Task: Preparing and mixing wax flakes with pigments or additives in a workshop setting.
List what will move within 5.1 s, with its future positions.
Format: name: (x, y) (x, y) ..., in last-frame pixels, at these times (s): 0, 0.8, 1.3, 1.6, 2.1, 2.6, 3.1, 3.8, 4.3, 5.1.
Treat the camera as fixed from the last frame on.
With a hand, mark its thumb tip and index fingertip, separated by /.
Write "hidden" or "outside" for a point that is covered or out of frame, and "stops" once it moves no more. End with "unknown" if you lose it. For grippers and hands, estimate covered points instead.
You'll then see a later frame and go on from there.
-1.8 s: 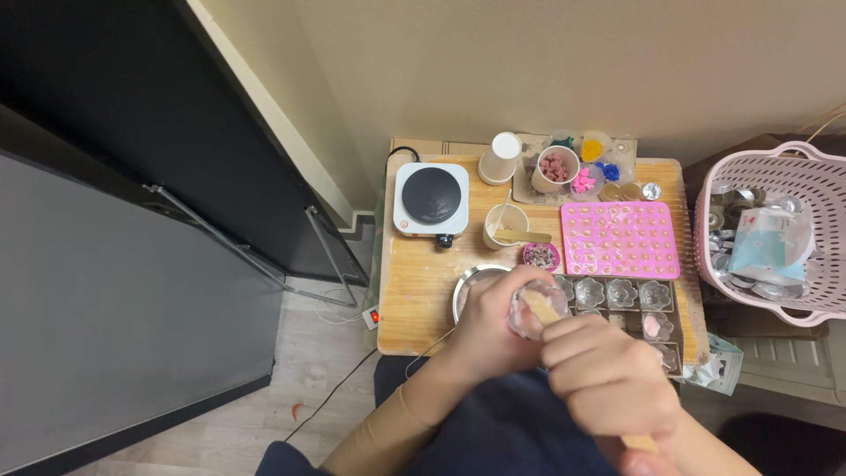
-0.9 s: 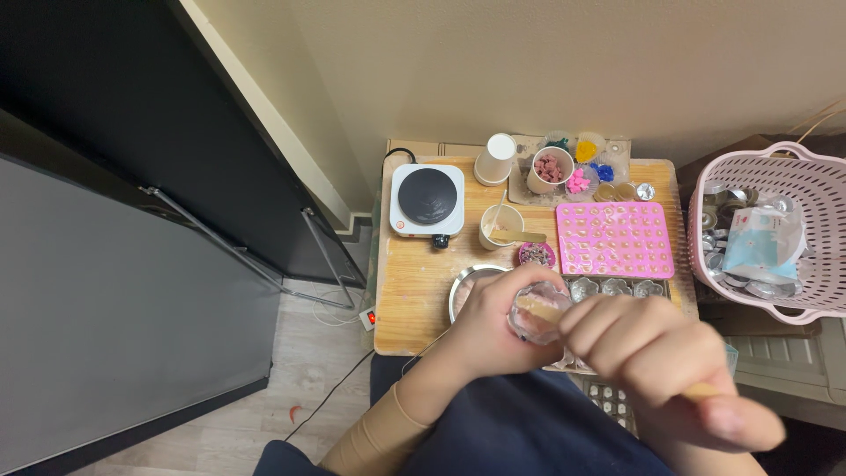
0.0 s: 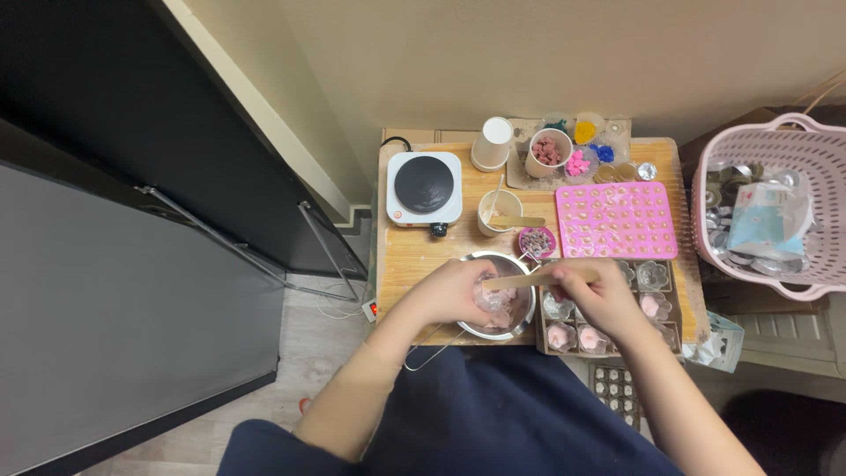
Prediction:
wooden craft stick: (533, 279) (529, 285) (533, 313) (539, 301) (524, 295) (509, 303) (515, 293) (529, 319) (550, 283) (530, 300)
flower-shaped glass candle cup: (494, 292) (486, 293) (475, 275) (475, 280) (482, 281) (476, 282) (482, 272) (456, 258) (473, 271) (482, 282)
left hand: (494, 326)/(493, 285) (474, 300)/(489, 284) (480, 284)/(476, 257) (479, 298)/(484, 270) (486, 300)/(493, 268) (475, 292)/(487, 269) (483, 285)/(490, 256) (460, 274)/(467, 241) (472, 289)/(482, 252) (483, 302)/(501, 266)
right hand: (557, 270)/(543, 280) (538, 281)/(548, 305) (534, 317)/(527, 304) (550, 312)/(549, 301) (527, 307)/(516, 287) (528, 312)/(520, 301) (538, 299)/(524, 302) (535, 325)/(529, 312) (584, 294)/(578, 282) (546, 307)/(543, 297)

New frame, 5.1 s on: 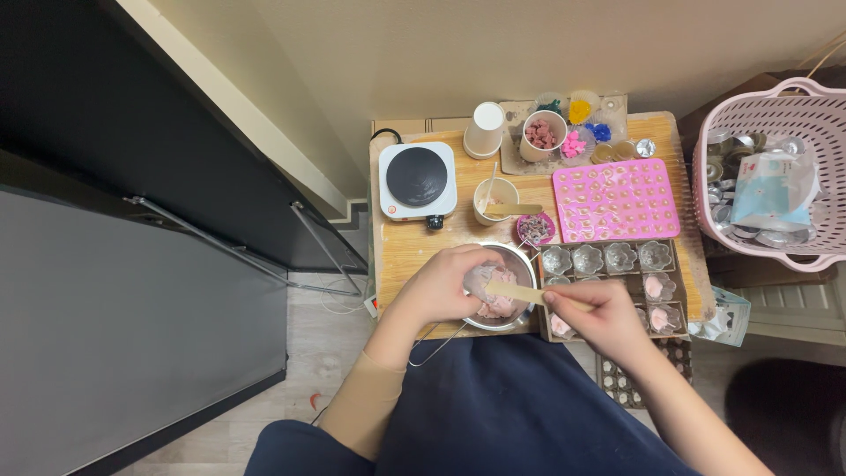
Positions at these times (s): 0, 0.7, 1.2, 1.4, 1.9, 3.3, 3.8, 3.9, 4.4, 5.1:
wooden craft stick: (533, 295) (548, 290) (506, 303) (505, 306) (531, 315) (558, 282) (643, 281) (654, 285) (716, 304) (706, 304)
flower-shaped glass candle cup: (482, 282) (474, 269) (459, 263) (462, 266) (476, 276) (499, 289) (605, 284) (617, 284) (654, 289) (671, 295)
left hand: (485, 301)/(501, 264) (473, 289)/(489, 250) (462, 284)/(468, 248) (463, 287)/(471, 249) (480, 300)/(495, 259) (505, 305)/(510, 269) (618, 310)/(605, 264) (627, 309)/(620, 265) (663, 313)/(664, 270) (672, 316)/(687, 272)
right hand: (550, 302)/(546, 292) (575, 294)/(563, 297) (520, 319)/(509, 298) (520, 325)/(506, 303) (555, 339)/(536, 313) (581, 305)/(573, 313) (659, 314)/(648, 316) (677, 316)/(666, 314) (744, 328)/(746, 314) (741, 312)/(729, 299)

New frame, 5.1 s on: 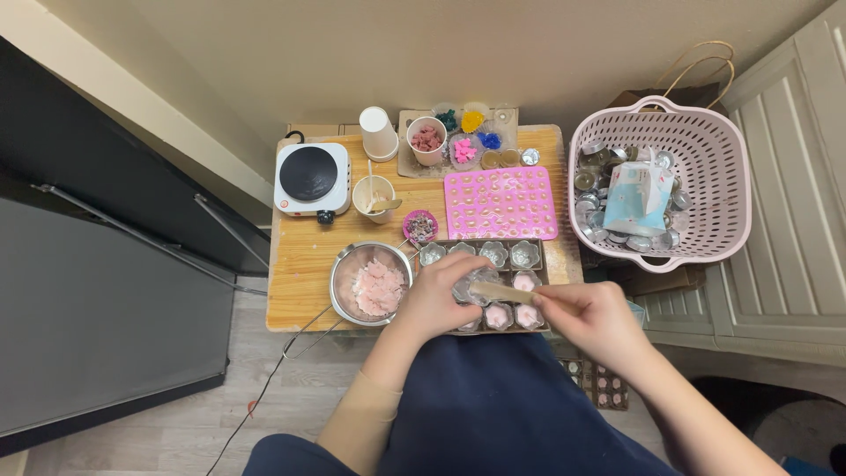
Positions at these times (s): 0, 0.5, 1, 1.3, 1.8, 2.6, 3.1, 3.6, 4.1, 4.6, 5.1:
wooden craft stick: (517, 296) (518, 299) (519, 295) (526, 292) (522, 291) (516, 281) (500, 285) (462, 281) (434, 266) (385, 299) (399, 296)
flower-shaped glass candle cup: (476, 286) (483, 287) (476, 280) (479, 286) (477, 286) (460, 284) (443, 287) (408, 292) (341, 286) (323, 282) (328, 282)
left hand: (477, 306)/(488, 264) (486, 309)/(490, 265) (483, 300)/(483, 255) (485, 310)/(490, 263) (482, 305)/(490, 263) (460, 305)/(472, 261) (440, 305)/(454, 266) (406, 309)/(419, 272) (344, 304)/(346, 266) (336, 301)/(326, 266) (336, 303)/(330, 268)
right hand: (541, 303)/(539, 292) (530, 319)/(528, 306) (527, 311)/(527, 298) (537, 301)/(531, 288) (541, 297)/(529, 287) (546, 282)/(535, 277) (523, 289)/(515, 280) (480, 279)/(471, 276) (455, 261)/(452, 263) (405, 312)/(389, 294) (431, 315)/(405, 291)

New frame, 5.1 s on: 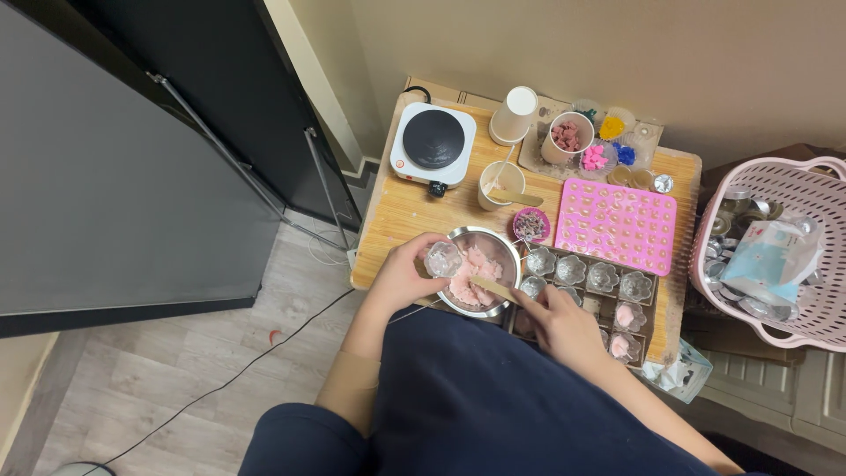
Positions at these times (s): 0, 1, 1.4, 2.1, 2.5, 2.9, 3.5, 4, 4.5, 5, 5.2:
wooden craft stick: (504, 292) (542, 289) (609, 301) (638, 322) (652, 323) (659, 331) (648, 288) (579, 270) (539, 254) (520, 250) (511, 248)
flower-shaped glass candle cup: (443, 259) (481, 256) (577, 288) (597, 307) stops
flower-shaped glass candle cup: (629, 316) (629, 316) (629, 316) (629, 316) (625, 316) (625, 317) (612, 282) (517, 262) (494, 248) stops
left hand: (447, 283)/(448, 246) (490, 278)/(482, 242) (571, 311)/(577, 271) (576, 323)/(594, 293) (595, 322)/(625, 307) (598, 319)/(622, 307) (609, 306)/(606, 261) (539, 291)/(531, 250) (518, 282)/(514, 245) (515, 288)/(513, 251) (511, 288)/(512, 254)
right hand: (533, 320)/(513, 289) (574, 309)/(559, 303) (633, 329)/(620, 331) (655, 353)/(641, 341) (668, 357)/(652, 346) (674, 364)/(660, 352) (668, 319)/(658, 322) (596, 290)/(601, 272) (601, 257)/(554, 278) (565, 299)/(556, 312) (552, 302)/(549, 315)

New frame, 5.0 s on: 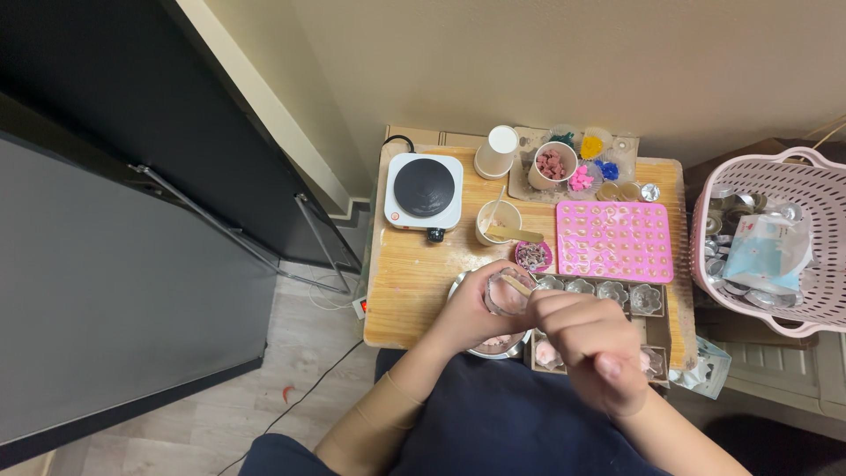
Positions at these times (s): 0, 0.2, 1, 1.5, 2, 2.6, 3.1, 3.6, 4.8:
wooden craft stick: (545, 307) (536, 305) (515, 298) (518, 311) (534, 306) (543, 353) (539, 345) (553, 327) (542, 337)
flower-shaped glass candle cup: (509, 292) (507, 294) (499, 303) (500, 315) (516, 336) (507, 303) (509, 307) (502, 288) (516, 309)
left hand: (536, 328)/(528, 289) (532, 328)/(527, 292) (529, 329)/(518, 298) (525, 342)/(514, 308) (533, 360)/(529, 331) (537, 330)/(524, 287) (536, 322)/(526, 287) (525, 317)/(527, 254) (545, 327)/(532, 295)
right hand: (606, 363)/(591, 363) (593, 367)/(585, 368) (589, 328)/(579, 336) (591, 316)/(578, 333) (610, 248)/(593, 295) (634, 471)/(609, 432) (599, 451)/(597, 415) (665, 407)/(625, 380) (663, 435)/(586, 391)

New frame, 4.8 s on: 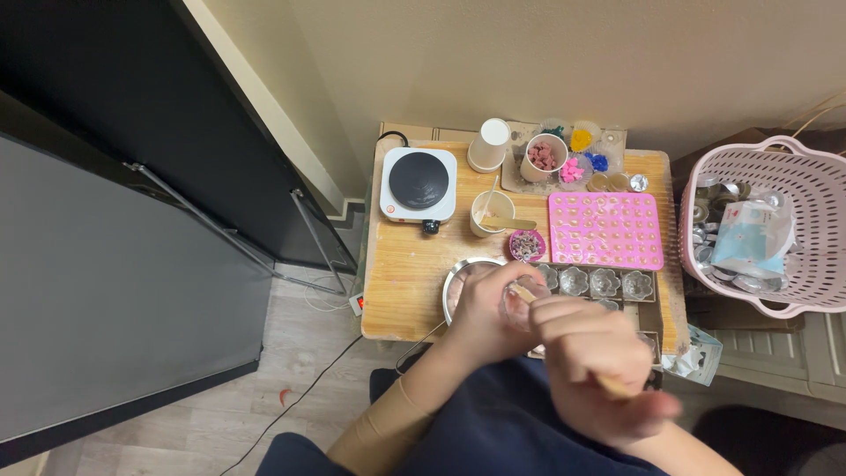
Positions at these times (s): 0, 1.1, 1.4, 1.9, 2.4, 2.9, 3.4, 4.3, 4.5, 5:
wooden craft stick: (555, 324) (566, 284) (564, 281) (584, 357) (560, 322) (570, 342) (567, 346) (567, 267) (568, 261) (525, 282)
flower-shaped glass candle cup: (525, 300) (537, 313) (536, 313) (528, 299) (527, 296) (523, 290) (528, 297) (519, 292) (502, 286) (484, 292)
left hand: (552, 318)/(539, 287) (552, 325)/(544, 291) (554, 329)/(549, 291) (565, 320)/(543, 278) (550, 305)/(537, 276) (545, 321)/(533, 261) (557, 322)/(539, 273) (542, 314)/(529, 265) (521, 314)/(514, 268) (473, 308)/(487, 284)
right hand: (681, 412)/(599, 377) (675, 238)/(633, 287) (673, 225)/(631, 280) (706, 462)/(637, 411) (685, 398)/(616, 374) (721, 446)/(623, 409) (604, 448)/(601, 414) (702, 225)/(624, 282) (603, 244)/(573, 250) (545, 277)/(526, 278)

